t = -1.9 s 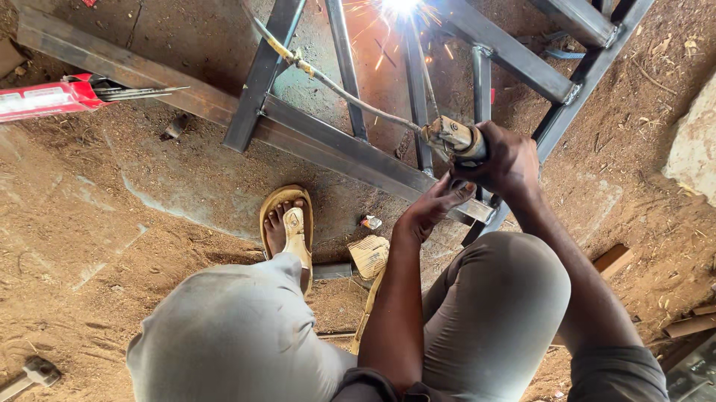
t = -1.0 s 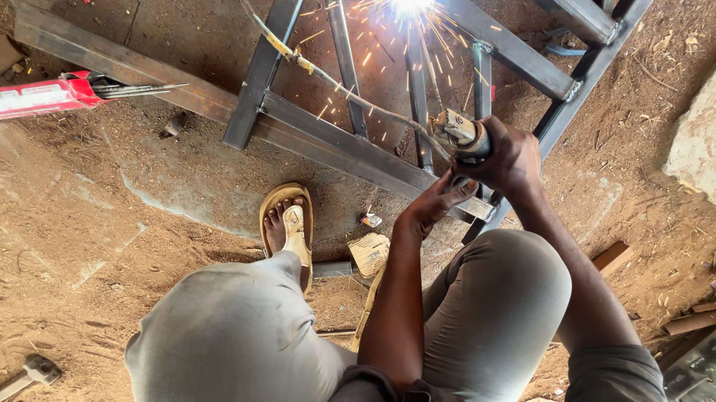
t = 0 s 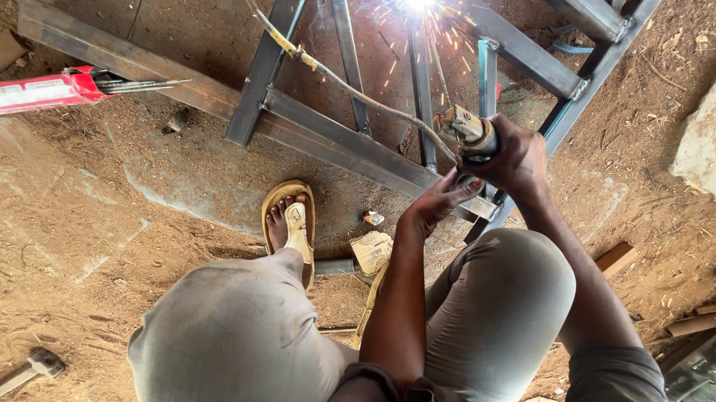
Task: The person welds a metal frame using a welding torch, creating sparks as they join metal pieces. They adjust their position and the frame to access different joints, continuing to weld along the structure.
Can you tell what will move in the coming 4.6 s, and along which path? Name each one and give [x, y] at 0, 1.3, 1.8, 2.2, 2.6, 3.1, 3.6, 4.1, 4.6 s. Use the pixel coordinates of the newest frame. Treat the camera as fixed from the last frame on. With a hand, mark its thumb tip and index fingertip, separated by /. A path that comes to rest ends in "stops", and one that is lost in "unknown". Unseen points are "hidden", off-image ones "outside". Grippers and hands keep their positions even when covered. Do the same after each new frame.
welding torch (electrode holder): [473, 131] [498, 94] [387, 110] [414, 131] [441, 206] [364, 336] [261, 238] [262, 222] [267, 218]
left hand: [478, 185]/[470, 164] [475, 186]/[479, 153] [406, 207]/[407, 192] [394, 225]/[397, 205] [382, 273]/[384, 253] outside/[275, 376] [248, 280]/[254, 263] [250, 264]/[256, 247] [251, 271]/[259, 246]
right hand: [460, 161]/[484, 128] [465, 164]/[492, 71] [381, 198]/[380, 107] [366, 201]/[433, 126] [382, 248]/[435, 206] [302, 374]/[334, 335] [211, 264]/[261, 238] [218, 244]/[262, 228] [221, 241]/[262, 222]

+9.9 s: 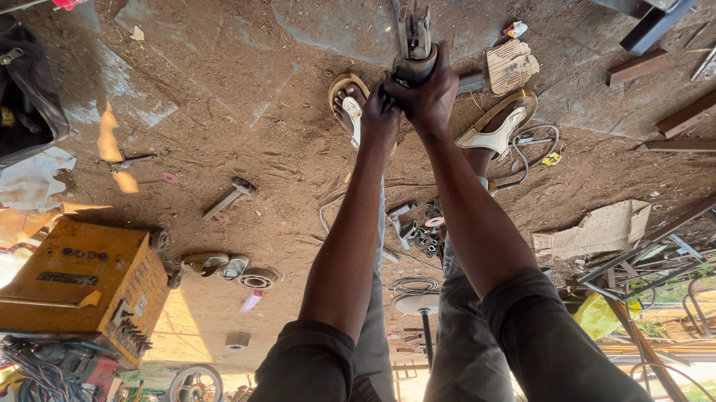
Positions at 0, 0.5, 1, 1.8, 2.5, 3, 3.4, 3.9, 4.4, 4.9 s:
welding torch (electrode holder): [416, 49] [414, 48] [417, 53] [472, 12] outside outside outside outside outside outside
left hand: [396, 110]/[390, 74] [396, 109]/[384, 73] [398, 108]/[388, 74] [429, 69]/[425, 37] outside outside outside outside outside outside
right hand: [383, 74]/[421, 50] [381, 74]/[420, 49] [382, 73]/[423, 53] [425, 54]/outside outside outside outside outside outside outside

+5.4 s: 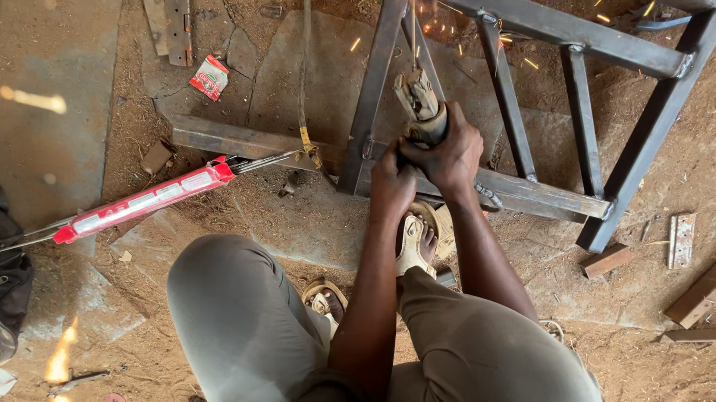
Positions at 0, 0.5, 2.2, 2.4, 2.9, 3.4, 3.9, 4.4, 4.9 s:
welding torch (electrode holder): [422, 108] [423, 111] [639, 255] [627, 240] [574, 198] [526, 153] [512, 135] [498, 110] [479, 99]
left hand: [407, 164]/[406, 141] [408, 162]/[411, 141] [471, 73]/[477, 57] [466, 84]/[466, 72] [398, 16]/[389, 17] [405, 20]/[396, 19] [411, 17]/[398, 16] [411, 13]/[402, 13] [410, 12]/[404, 15]
right hand: [401, 140]/[434, 112] [404, 141]/[437, 112] [575, 242]/[627, 238] [567, 240]/[624, 228] [512, 208]/[588, 186] [485, 171]/[523, 147] [470, 156]/[509, 130] [459, 136]/[494, 103] [445, 130]/[480, 94]

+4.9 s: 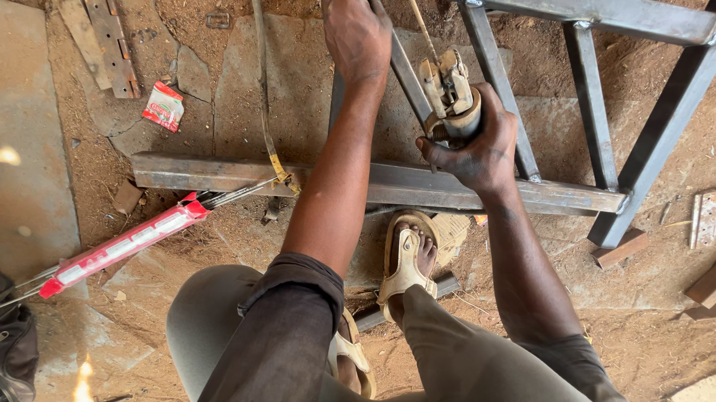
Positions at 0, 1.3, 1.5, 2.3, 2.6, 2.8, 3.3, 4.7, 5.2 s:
welding torch (electrode holder): [452, 100] [445, 95] [440, 94] [446, 96] [444, 95] [442, 94] [449, 94] [466, 113] [484, 115]
left hand: outside/[367, 2] outside outside [376, 2]/outside [378, 4]/outside [381, 4]/outside [381, 8]/outside [366, 12]/outside unknown
right hand: [418, 139]/[453, 95] [410, 134]/[445, 93] [409, 137]/[441, 96] [413, 135]/[446, 94] [412, 136]/[445, 95] [410, 135]/[444, 94] [413, 126]/[446, 86] [431, 146]/[463, 111] [445, 151]/[479, 108]

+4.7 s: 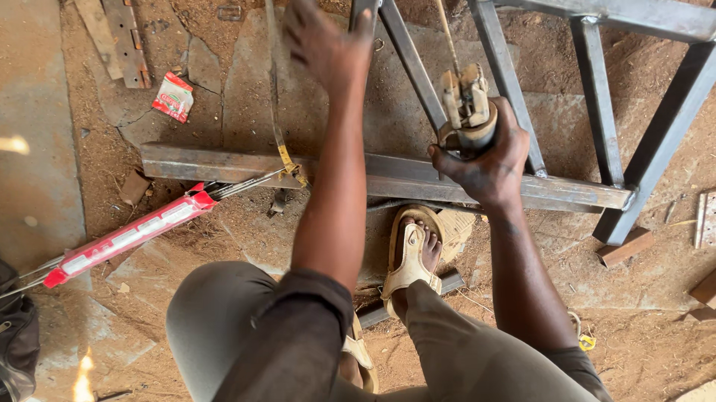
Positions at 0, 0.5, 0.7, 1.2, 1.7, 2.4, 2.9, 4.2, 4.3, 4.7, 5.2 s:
welding torch (electrode holder): [469, 111] [487, 113] [484, 113] [448, 111] [428, 105] [422, 103] [422, 104] [421, 99] [422, 99] [465, 100] [475, 111]
right hand: [434, 144]/[466, 109] [447, 149]/[482, 106] [446, 148]/[479, 106] [423, 141]/[454, 109] [410, 143]/[441, 100] [407, 143]/[438, 102] [408, 144]/[438, 100] [407, 141]/[436, 100] [408, 141]/[437, 102] [441, 120]/[485, 83] [441, 139]/[496, 98]

